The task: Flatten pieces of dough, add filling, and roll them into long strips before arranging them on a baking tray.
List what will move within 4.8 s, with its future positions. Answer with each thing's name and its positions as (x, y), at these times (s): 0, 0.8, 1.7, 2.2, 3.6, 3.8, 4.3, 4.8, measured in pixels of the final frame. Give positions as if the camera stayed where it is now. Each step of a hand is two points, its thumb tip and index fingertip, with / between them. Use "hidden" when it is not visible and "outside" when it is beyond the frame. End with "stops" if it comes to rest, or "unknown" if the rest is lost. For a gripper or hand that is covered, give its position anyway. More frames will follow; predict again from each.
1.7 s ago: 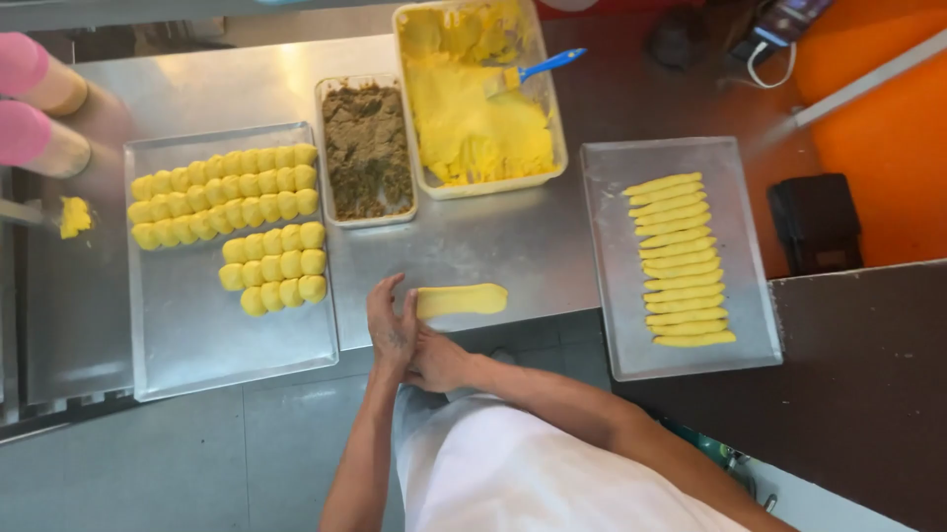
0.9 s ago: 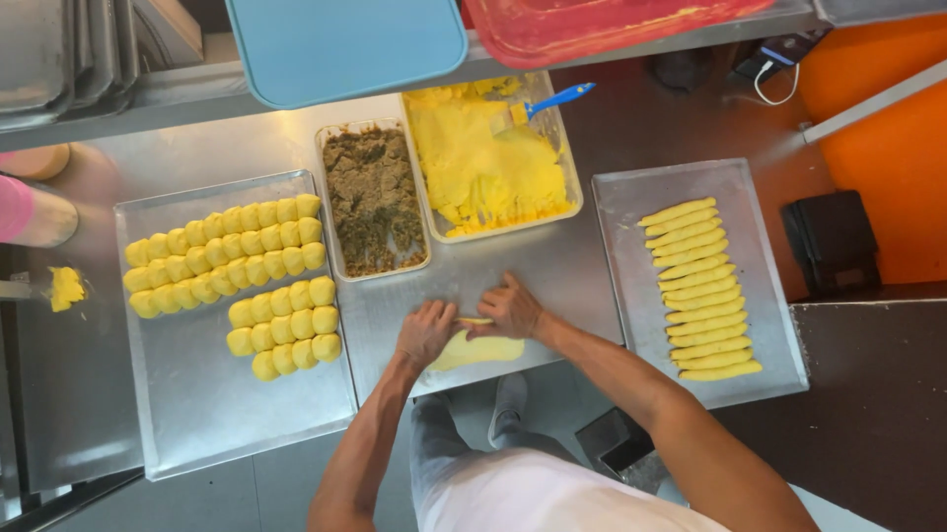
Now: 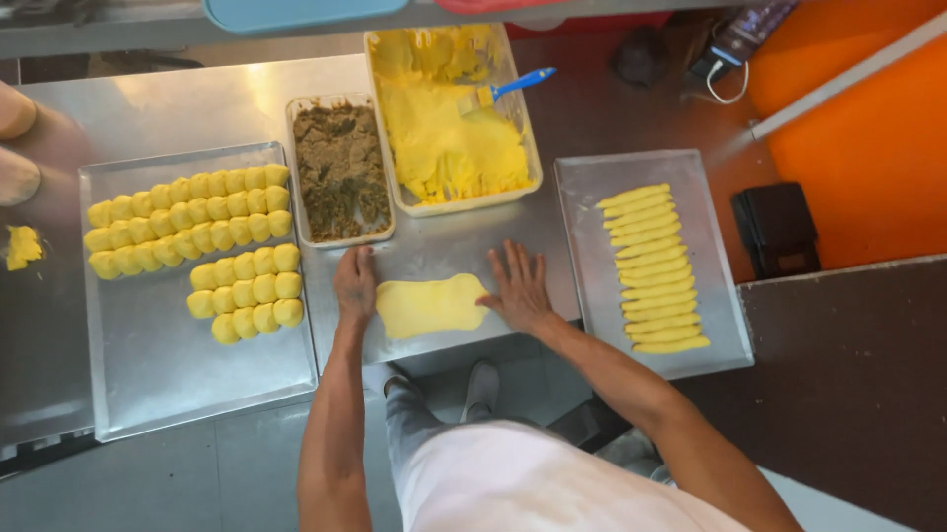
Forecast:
yellow dough piece: (431, 304) (416, 309) (416, 309) (419, 307) (405, 315) (394, 311) (394, 311) (423, 316)
left hand: (360, 247)/(370, 252) (311, 245)/(307, 246) (294, 243)/(292, 245) (273, 370)/(269, 370) (309, 329)/(307, 325) (312, 269)/(308, 256) (319, 285)/(307, 254) (373, 400)/(355, 364)
right hand: (477, 303)/(492, 253) (359, 255)/(348, 223) (337, 253)/(334, 241) (410, 327)/(381, 305) (415, 301)/(406, 277) (348, 263)/(332, 229) (343, 240)/(329, 242) (435, 340)/(445, 295)

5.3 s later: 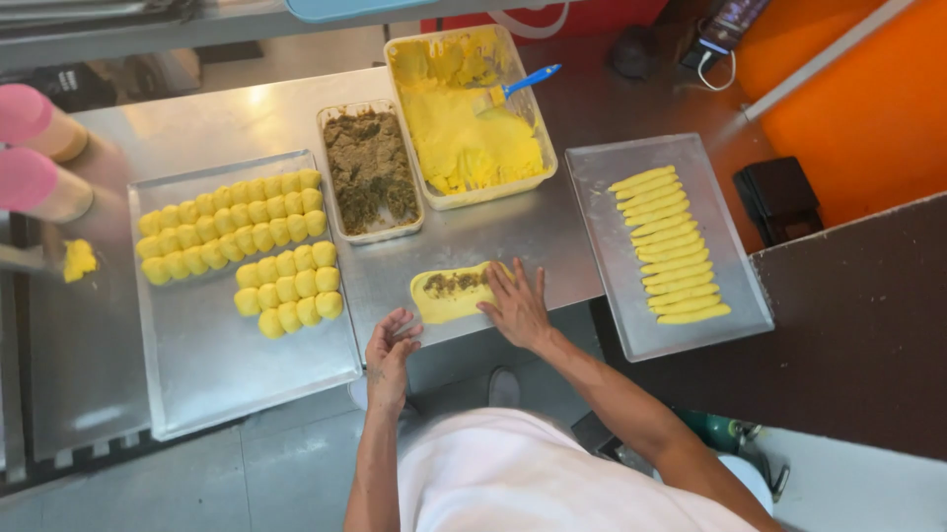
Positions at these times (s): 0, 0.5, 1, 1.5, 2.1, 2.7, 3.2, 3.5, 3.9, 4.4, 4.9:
yellow dough piece: (459, 291) (453, 288) (447, 280) (449, 279) (473, 295) (458, 296) (472, 290) (487, 289) (495, 287) (492, 294) (497, 316)
left hand: (409, 346)/(403, 311) (344, 316)/(351, 287) (331, 321)/(342, 295) (412, 280)/(415, 262) (428, 279)/(419, 268) (401, 307)/(394, 288) (453, 295)/(421, 273) (462, 305)/(433, 283) (495, 338)/(459, 309) (498, 355)/(476, 326) (494, 341)/(476, 308)
right hand: (478, 305)/(488, 272) (439, 311)/(470, 289) (399, 307)/(433, 281) (460, 297)/(487, 259) (519, 335)/(506, 301) (396, 252)/(392, 207) (536, 261)/(534, 242) (561, 253)/(551, 246) (538, 291)/(529, 284) (503, 324)/(482, 309) (512, 312)/(483, 293)

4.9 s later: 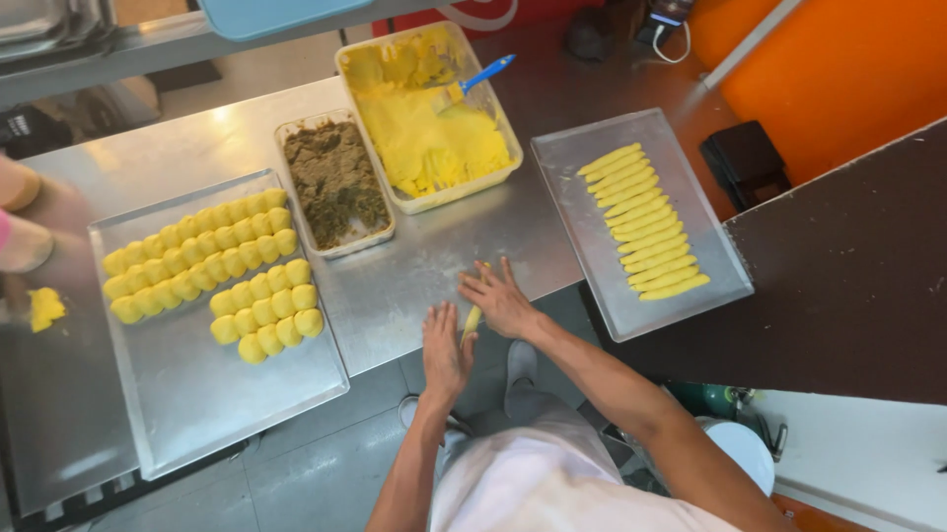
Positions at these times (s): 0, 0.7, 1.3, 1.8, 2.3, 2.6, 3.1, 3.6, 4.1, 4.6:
yellow dough piece: (475, 312) (510, 304) (680, 276) stops
yellow dough piece: (225, 330) (225, 330) (225, 330) (225, 330) (225, 330) (223, 331) (458, 290) (463, 284) stops
left hand: (476, 337)/(454, 306) (494, 323)/(492, 313) (665, 285)/(658, 275) (512, 296)/(506, 279) (227, 367)/(215, 370) (228, 324)/(212, 329) (462, 289)/(454, 277) (469, 285)/(463, 271) (444, 278)/(447, 274) (440, 278)/(441, 274)
right hand: (491, 306)/(459, 290) (528, 287)/(521, 289) (701, 269)/(697, 260) (538, 215)/(524, 181) (488, 203)/(486, 198) (492, 202)/(491, 191) (521, 161)/(495, 177) (515, 127)/(488, 162) (448, 319)/(449, 288) (487, 314)/(479, 287)

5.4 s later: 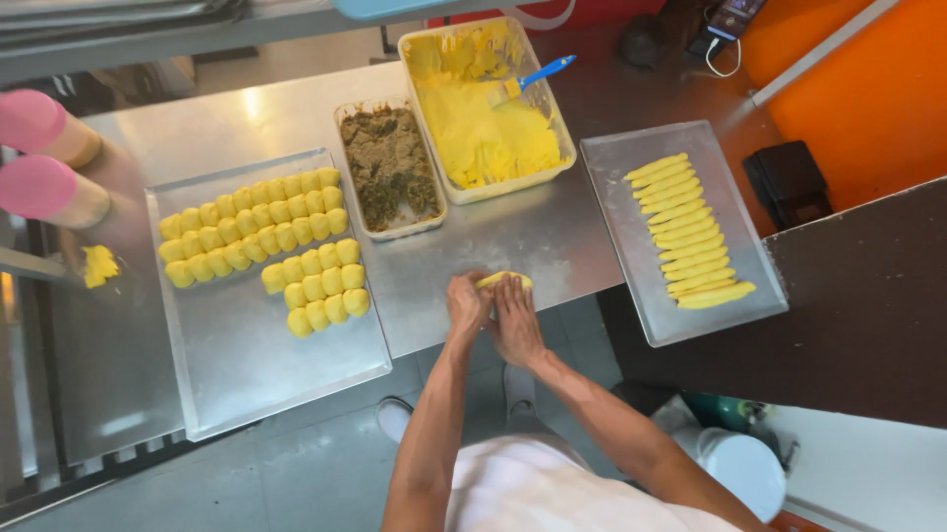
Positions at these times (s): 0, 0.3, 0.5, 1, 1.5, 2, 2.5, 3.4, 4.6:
yellow dough piece: (503, 282) (482, 290) (475, 292) (495, 292) (487, 297) (489, 292) (492, 282) (468, 275) (465, 273)
left hand: (489, 286)/(488, 278) (451, 299)/(447, 291) (430, 308)/(420, 292) (470, 301)/(451, 293) (426, 311)/(425, 291) (483, 295)/(483, 278) (469, 269)/(454, 270) (439, 242)/(419, 236) (379, 246)/(385, 242)
right hand: (487, 322)/(498, 287) (450, 337)/(451, 301) (430, 351)/(419, 317) (520, 324)/(526, 294) (447, 342)/(464, 306) (514, 310)/(520, 286) (480, 273)/(498, 256) (444, 228)/(436, 207) (470, 282)/(455, 268)

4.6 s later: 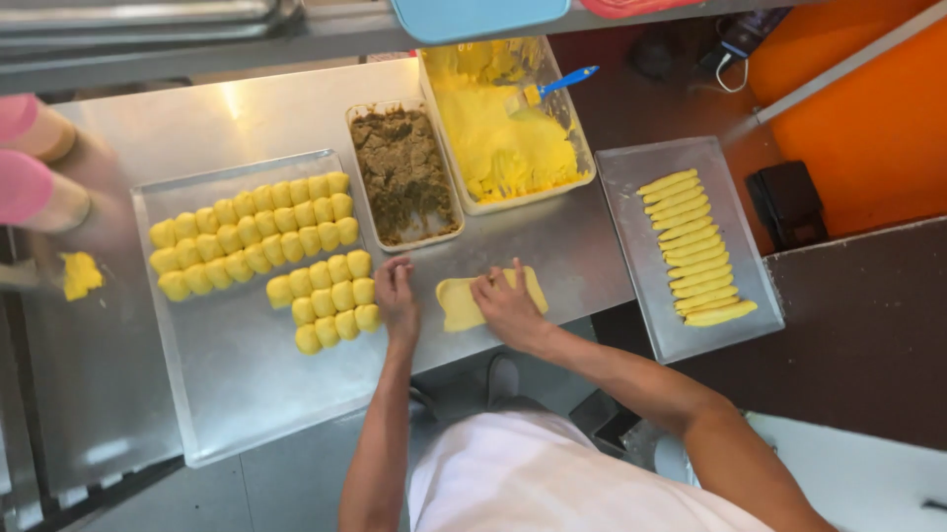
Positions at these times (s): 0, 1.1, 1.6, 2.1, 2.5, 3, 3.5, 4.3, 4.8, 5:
left hand: (398, 268)/(405, 263) (402, 379)/(404, 374) (330, 345)/(336, 335) (363, 335)/(367, 327) (399, 341)/(399, 332) (340, 323)/(343, 314) (294, 345)/(298, 338) (323, 338)/(332, 328) (291, 401)/(294, 392) (361, 406)/(364, 397)
right hand: (493, 305)/(477, 289) (528, 316)/(518, 291) (435, 328)/(464, 307) (497, 318)/(492, 288) (538, 326)/(534, 292) (444, 331)/(468, 303) (435, 331)/(450, 296) (417, 262)/(410, 224) (403, 260)/(396, 250) (433, 264)/(427, 244)

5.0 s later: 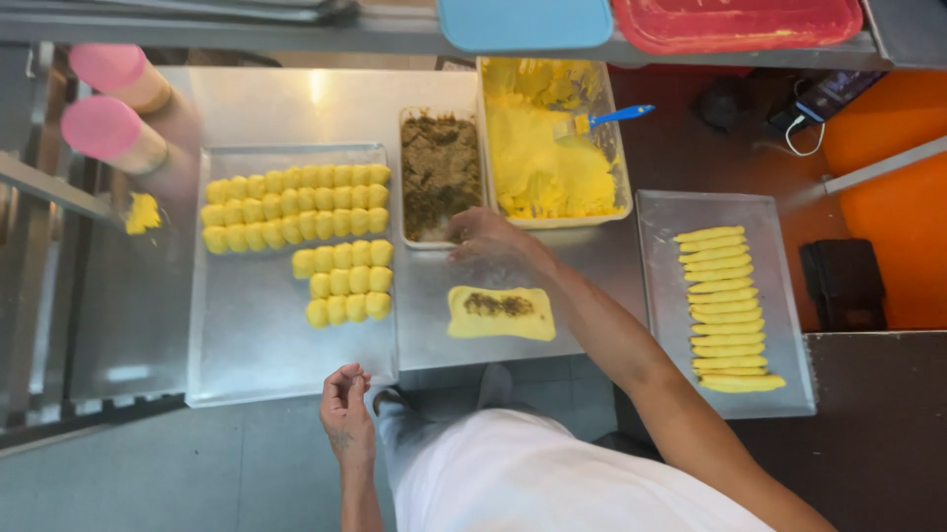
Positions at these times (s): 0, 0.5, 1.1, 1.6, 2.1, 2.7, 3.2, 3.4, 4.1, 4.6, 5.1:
left hand: (353, 379)/(357, 371) (427, 331)/(432, 324) (371, 337)/(378, 330) (359, 341)/(368, 333) (339, 348)/(350, 339) (366, 353)/(376, 346) (408, 360)/(417, 353) (384, 371)/(393, 362) (458, 294)/(457, 280) (422, 351)/(423, 338) (479, 293)/(462, 266)
right hand: (449, 259)/(449, 240) (512, 346)/(531, 312) (488, 340)/(518, 308) (494, 326)/(520, 302) (439, 324)/(474, 297) (487, 335)/(527, 308) (446, 338)/(461, 308) (440, 256)/(463, 219) (539, 354)/(550, 320) (469, 343)/(484, 302) (483, 359)/(491, 331)

